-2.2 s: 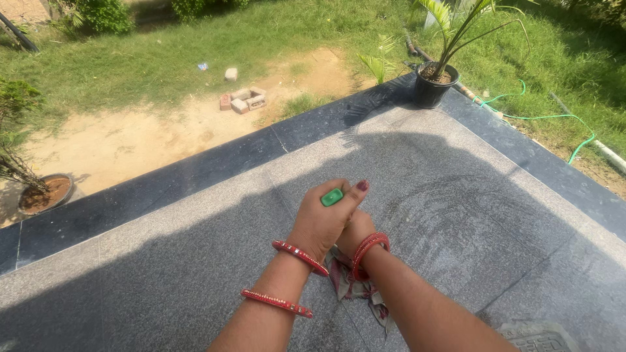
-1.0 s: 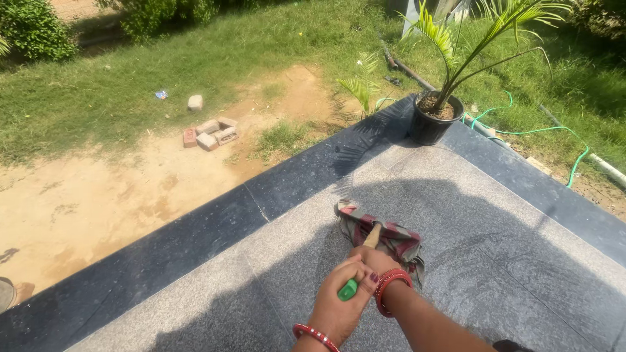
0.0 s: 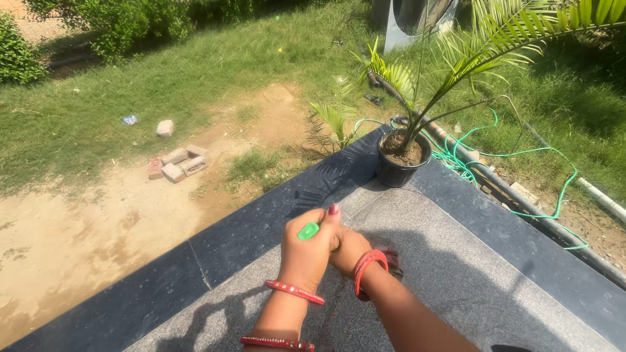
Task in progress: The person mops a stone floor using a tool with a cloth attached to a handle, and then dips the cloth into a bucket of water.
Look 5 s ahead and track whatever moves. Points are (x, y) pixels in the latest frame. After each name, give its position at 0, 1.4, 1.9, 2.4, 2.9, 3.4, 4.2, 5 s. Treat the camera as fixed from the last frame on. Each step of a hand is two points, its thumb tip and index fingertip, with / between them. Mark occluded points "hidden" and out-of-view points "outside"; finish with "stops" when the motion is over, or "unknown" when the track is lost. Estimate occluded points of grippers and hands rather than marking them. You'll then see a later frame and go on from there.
wooden-handled mop with red striped cloth: (377, 244) (444, 195) (475, 195) (485, 195) (497, 178) (505, 210) (469, 284) (595, 247)
left hand: (336, 210)/(334, 237) (462, 250)/(446, 253) (524, 233)/(510, 231) (519, 267)/(500, 265) (543, 245)/(532, 240) (547, 252)/(544, 245) (539, 344)/(521, 326) outside
right hand: (323, 249)/(329, 247) (426, 241)/(424, 234) (464, 233)/(458, 230) (470, 249)/(465, 241) (499, 230)/(491, 224) (491, 238)/(489, 233) (466, 297)/(471, 296) (574, 293)/(570, 284)

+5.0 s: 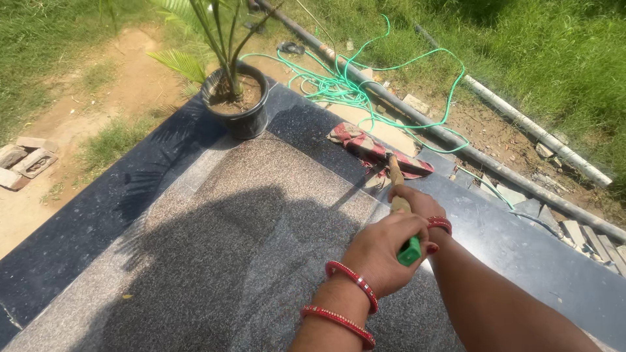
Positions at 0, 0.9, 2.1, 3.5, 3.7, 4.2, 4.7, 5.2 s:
wooden-handled mop with red striped cloth: (392, 163) (408, 245) (522, 212) (545, 311) (552, 300) outside outside outside
left hand: (435, 248)/(422, 242) (432, 345)/(424, 327) (589, 314)/(574, 293) outside outside outside outside outside
right hand: (395, 209)/(395, 200) (388, 251)/(390, 242) (487, 243)/(488, 235) (467, 287)/(461, 284) (492, 289)/(489, 287) (592, 300)/(592, 294) outside outside

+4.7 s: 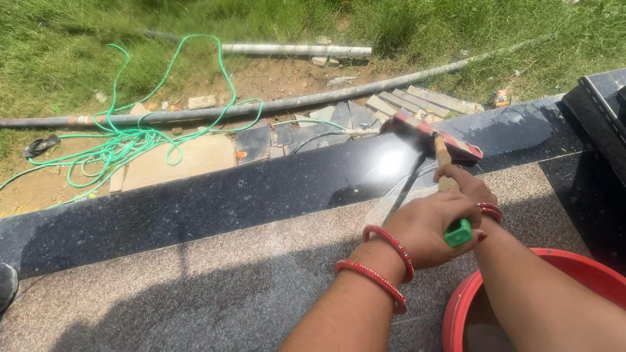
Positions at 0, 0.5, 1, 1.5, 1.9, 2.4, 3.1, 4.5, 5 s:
wooden-handled mop with red striped cloth: (439, 144) (440, 128) (407, 178) (396, 215) (336, 266) outside (158, 350) outside outside
left hand: (482, 243)/(472, 227) (495, 227)/(493, 209) (429, 272)/(423, 260) (434, 312)/(428, 298) outside/(306, 350) outside outside unknown
right hand: (439, 188)/(440, 181) (456, 174)/(455, 165) (409, 207)/(409, 203) (403, 217)/(386, 224) (311, 256)/(324, 257) outside (217, 327)/(216, 324) outside outside

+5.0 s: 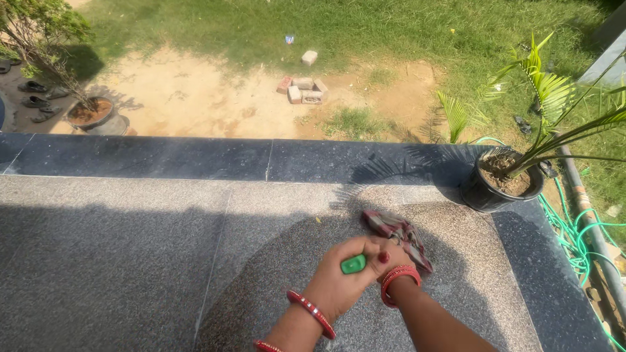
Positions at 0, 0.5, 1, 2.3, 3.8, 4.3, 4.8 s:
wooden-handled mop with red striped cloth: (396, 236) (411, 196) (414, 164) (446, 105) (486, 94) (497, 98) (433, 103)
left hand: (388, 262)/(380, 264) (425, 231)/(421, 222) (417, 167)/(414, 168) (438, 68)/(427, 77) (501, 111)/(493, 111) (507, 97)/(497, 97) (439, 94)/(434, 96)
right hand: (365, 252)/(370, 246) (396, 235)/(393, 226) (392, 183)/(390, 180) (412, 111)/(414, 119) (477, 133)/(473, 135) (482, 126)/(479, 127) (414, 136)/(410, 135)

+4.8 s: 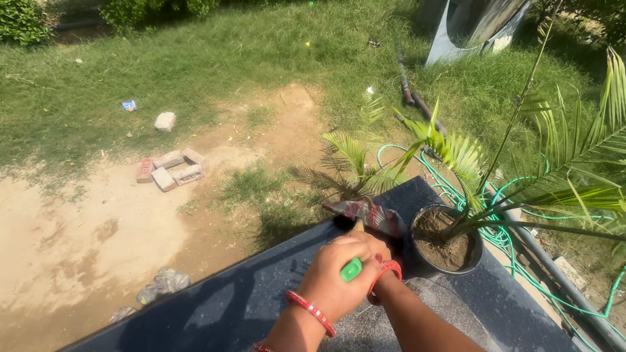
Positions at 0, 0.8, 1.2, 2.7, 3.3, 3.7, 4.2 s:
wooden-handled mop with red striped cloth: (360, 221) (259, 303) (286, 319) outside (163, 348) outside outside
left hand: (377, 261)/(369, 263) outside outside outside outside outside unknown
right hand: (346, 246)/(340, 241) (284, 307)/(275, 298) (261, 336)/(262, 315) outside outside outside outside

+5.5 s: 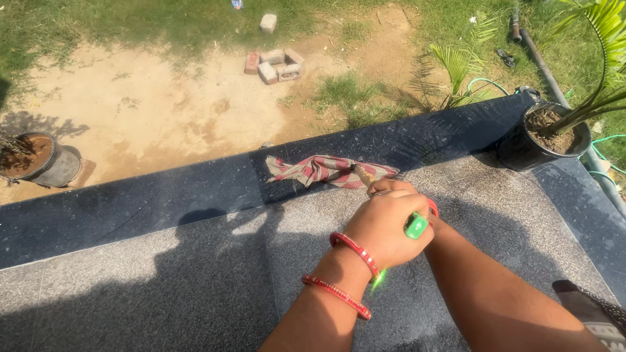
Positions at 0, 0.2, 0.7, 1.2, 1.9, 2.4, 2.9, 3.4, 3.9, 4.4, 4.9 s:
wooden-handled mop with red striped cloth: (354, 173) (346, 185) (252, 268) outside outside outside outside (137, 203) (124, 137) (161, 188) (113, 294)
left hand: (426, 225)/(419, 219) (420, 245)/(410, 239) outside outside outside outside outside (30, 251)/(28, 249) (87, 238)/(68, 241) (128, 291)/(108, 298) outside
right hand: (383, 204)/(373, 194) (381, 213)/(372, 206) (322, 267)/(315, 259) outside/(303, 321) outside outside (169, 310)/(184, 306) (153, 211)/(153, 206) (168, 183)/(170, 177) (199, 227)/(202, 226) (161, 314)/(165, 310)

